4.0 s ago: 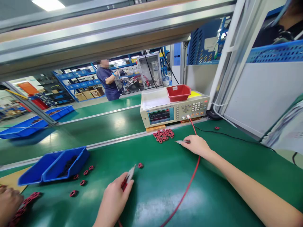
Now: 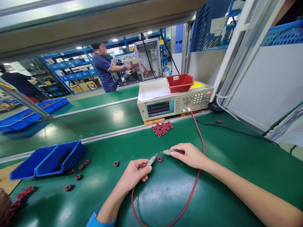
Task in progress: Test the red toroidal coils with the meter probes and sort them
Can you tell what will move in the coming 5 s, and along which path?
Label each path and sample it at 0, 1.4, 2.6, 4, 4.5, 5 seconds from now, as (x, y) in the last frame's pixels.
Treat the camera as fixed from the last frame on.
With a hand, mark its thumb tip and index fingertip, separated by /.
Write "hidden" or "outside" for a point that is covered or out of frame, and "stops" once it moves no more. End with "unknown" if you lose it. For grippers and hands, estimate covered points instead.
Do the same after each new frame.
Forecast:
grey test clip probe with red cable: (149, 163) (149, 162) (150, 162) (122, 171) (138, 157) (135, 152)
grey test clip probe with black cable: (171, 152) (170, 153) (171, 152) (172, 159) (173, 155) (174, 154)
red toroidal coil: (160, 160) (160, 160) (159, 160) (131, 166) (118, 168) (87, 181)
left hand: (154, 167)/(154, 164) (154, 168)/(153, 165) (154, 168)/(154, 166) (129, 175)/(129, 174) (140, 161)/(141, 159) (136, 156)/(137, 153)
right hand: (171, 153)/(168, 153) (171, 155)/(167, 156) (171, 153)/(167, 154) (171, 161)/(169, 161) (173, 156)/(171, 155) (174, 156)/(172, 154)

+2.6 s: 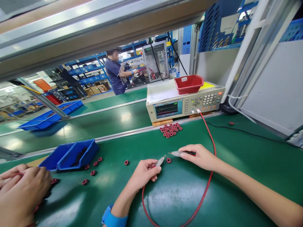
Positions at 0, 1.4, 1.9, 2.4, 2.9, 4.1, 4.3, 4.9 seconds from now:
grey test clip probe with red cable: (159, 163) (132, 170) (147, 157) (144, 152) (156, 158) (161, 164) (162, 165) (163, 166)
grey test clip probe with black cable: (180, 153) (181, 161) (182, 157) (183, 156) (193, 136) (186, 156) (186, 158) (185, 158)
red toroidal coil: (169, 161) (141, 165) (129, 167) (101, 177) stops
left hand: (163, 168)/(163, 167) (139, 174)/(139, 173) (149, 161)/(149, 159) (145, 156)/(145, 153) (156, 163)/(158, 158) (165, 168)/(165, 165) (165, 169)/(166, 166) (166, 171)/(168, 170)
right hand: (181, 154)/(176, 155) (180, 163)/(177, 162) (182, 158)/(180, 157) (183, 158)/(180, 156) (191, 136)/(193, 136) (185, 158)/(183, 158) (185, 160)/(184, 160) (185, 161)/(184, 161)

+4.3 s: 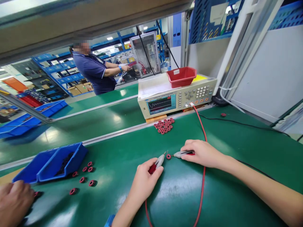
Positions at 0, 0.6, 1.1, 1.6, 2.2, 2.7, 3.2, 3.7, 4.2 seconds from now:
left hand: (162, 167)/(162, 163) (163, 168)/(165, 168) stops
right hand: (182, 156)/(181, 156) (181, 157)/(181, 156) (182, 157)/(181, 157) (181, 149)/(179, 151) (179, 153)/(177, 153) stops

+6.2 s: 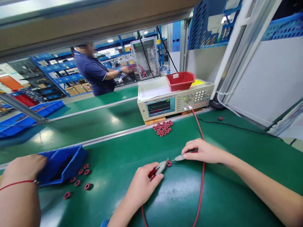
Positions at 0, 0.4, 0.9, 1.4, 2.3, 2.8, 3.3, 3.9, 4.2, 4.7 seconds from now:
grey test clip probe with red cable: (159, 168) (159, 168) (159, 168) (151, 169) (157, 162) (157, 165) (155, 164) (160, 171) stops
grey test clip probe with black cable: (183, 156) (182, 162) (180, 161) (182, 159) (187, 133) (180, 125) (187, 142) (184, 154) (183, 156) (182, 158)
red toroidal coil: (169, 164) (169, 164) (169, 163) (162, 161) (73, 194) stops
red toroidal coil: hidden hidden hidden hidden hidden hidden (174, 147) (173, 157) (173, 160) (172, 162)
left hand: (162, 175)/(163, 174) (162, 174)/(163, 173) (162, 175)/(164, 173) (155, 174)/(156, 176) (162, 165)/(161, 163) (161, 169)/(160, 162) (160, 169)/(159, 162) (165, 175)/(166, 171) (166, 175)/(166, 173) (165, 175)/(166, 169)
right hand: (183, 157)/(182, 158) (184, 166)/(180, 163) (180, 164)/(179, 162) (183, 161)/(181, 161) (186, 132)/(188, 135) (176, 125)/(177, 124) (187, 144)/(185, 143) (185, 155)/(183, 154) (184, 157)/(182, 157) (182, 159)/(180, 158)

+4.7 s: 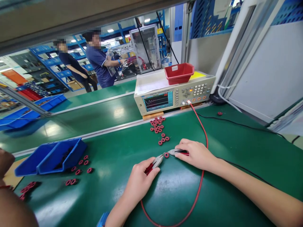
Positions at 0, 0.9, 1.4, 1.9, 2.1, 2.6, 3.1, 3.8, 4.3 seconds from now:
grey test clip probe with black cable: (177, 152) (176, 152) (176, 146) (181, 148) (181, 149) (181, 150) (181, 150) (180, 147) (174, 149)
right hand: (176, 153)/(174, 152) (176, 153)/(173, 152) (178, 146)/(173, 144) (182, 147)/(177, 147) (182, 148)/(177, 148) (181, 149)/(177, 150) (181, 150)/(177, 150) (180, 149)/(176, 144) (174, 151)/(173, 148)

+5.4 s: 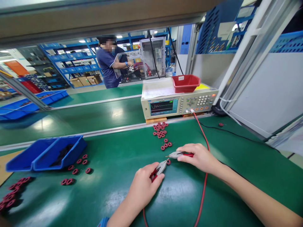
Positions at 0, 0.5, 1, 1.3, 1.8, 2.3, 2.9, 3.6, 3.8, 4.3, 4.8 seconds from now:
grey test clip probe with red cable: (160, 168) (159, 168) (159, 168) (159, 168) (159, 168) (159, 168) (159, 168) (159, 167) (159, 167) (157, 167) (124, 173)
grey test clip probe with black cable: (178, 154) (183, 155) (182, 156) (182, 156) (185, 155) (184, 156) (184, 156) (180, 161) (180, 160) (183, 158) (181, 146)
red toroidal coil: (169, 162) (169, 162) (169, 162) (169, 162) (169, 162) (169, 162) (169, 162) (169, 162) (169, 161) (169, 162) (98, 169)
left hand: (163, 175)/(164, 169) (162, 173)/(164, 169) (162, 174)/(164, 170) (162, 173)/(164, 169) (163, 173)/(163, 170) (163, 173)/(164, 169) (163, 173)/(163, 169) (163, 173)/(164, 168) (163, 172)/(164, 168) (160, 172)/(161, 172) (126, 179)/(126, 174)
right hand: (177, 158)/(175, 153) (182, 158)/(178, 153) (181, 160)/(177, 156) (181, 161)/(177, 155) (186, 159)/(181, 156) (184, 162)/(180, 157) (184, 161)/(180, 156) (178, 163)/(176, 161) (179, 162)/(177, 160) (181, 160)/(180, 158) (180, 145)/(182, 147)

